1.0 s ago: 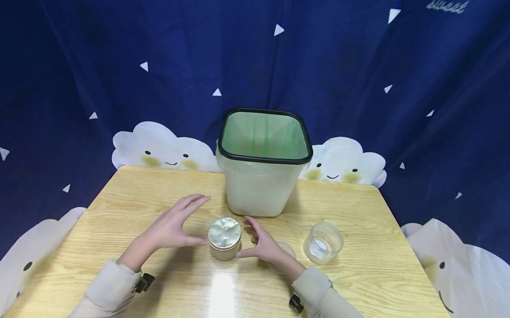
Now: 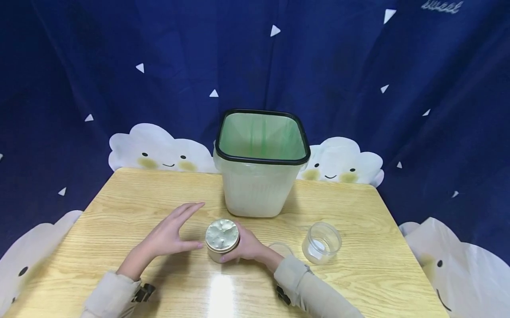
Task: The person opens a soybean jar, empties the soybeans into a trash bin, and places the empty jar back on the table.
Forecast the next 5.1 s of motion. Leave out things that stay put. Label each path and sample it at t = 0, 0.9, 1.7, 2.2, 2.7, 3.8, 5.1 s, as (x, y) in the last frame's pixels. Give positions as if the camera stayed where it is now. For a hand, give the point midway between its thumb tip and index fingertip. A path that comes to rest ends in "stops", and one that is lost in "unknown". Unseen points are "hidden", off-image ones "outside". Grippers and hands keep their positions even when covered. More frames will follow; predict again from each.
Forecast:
clear plastic soybean jar: (222, 249) (242, 236) (243, 240) (241, 234) (246, 238) stops
round metal jar lid: (222, 235) (230, 231) (230, 238) (229, 230) (233, 235) stops
left hand: (206, 223) (225, 228) (237, 238) (236, 228) (235, 235) stops
right hand: (223, 240) (235, 234) (236, 240) (237, 236) (240, 238) stops

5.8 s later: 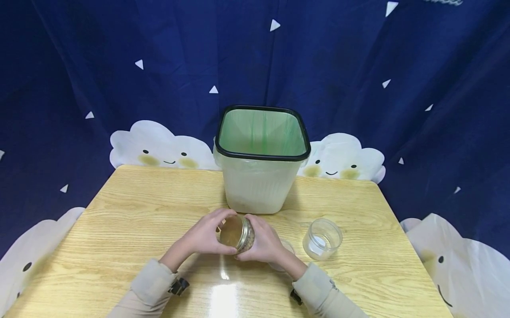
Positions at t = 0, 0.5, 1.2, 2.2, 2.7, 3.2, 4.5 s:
round metal jar lid: (233, 232) (234, 235) (233, 230) (235, 233) (235, 230) (235, 236) (220, 224)
left hand: (239, 233) (239, 234) (241, 229) (243, 234) (243, 231) (245, 239) (224, 223)
right hand: (241, 237) (242, 236) (242, 234) (244, 236) (244, 234) (243, 236) (253, 232)

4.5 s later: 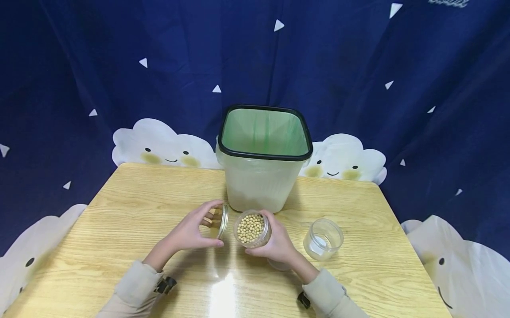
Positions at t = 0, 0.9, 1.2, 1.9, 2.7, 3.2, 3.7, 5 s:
clear plastic soybean jar: (253, 231) (262, 230) (263, 230) (265, 231) (271, 229) (271, 228) (273, 227) (287, 220)
round metal jar lid: (222, 223) (202, 233) (199, 236) (204, 238) stops
left hand: (226, 221) (208, 232) (206, 235) (207, 233) (208, 206) (207, 181) (210, 153) (231, 139)
right hand: (254, 232) (264, 231) (265, 231) (267, 231) (272, 230) (273, 229) (275, 227) (287, 219)

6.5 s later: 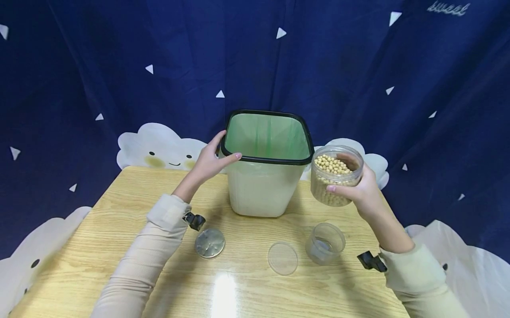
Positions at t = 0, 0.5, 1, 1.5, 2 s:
clear plastic soybean jar: (335, 176) (342, 144) (330, 125) (315, 108) hidden
right hand: (333, 171) (339, 139) (329, 121) (315, 112) unknown

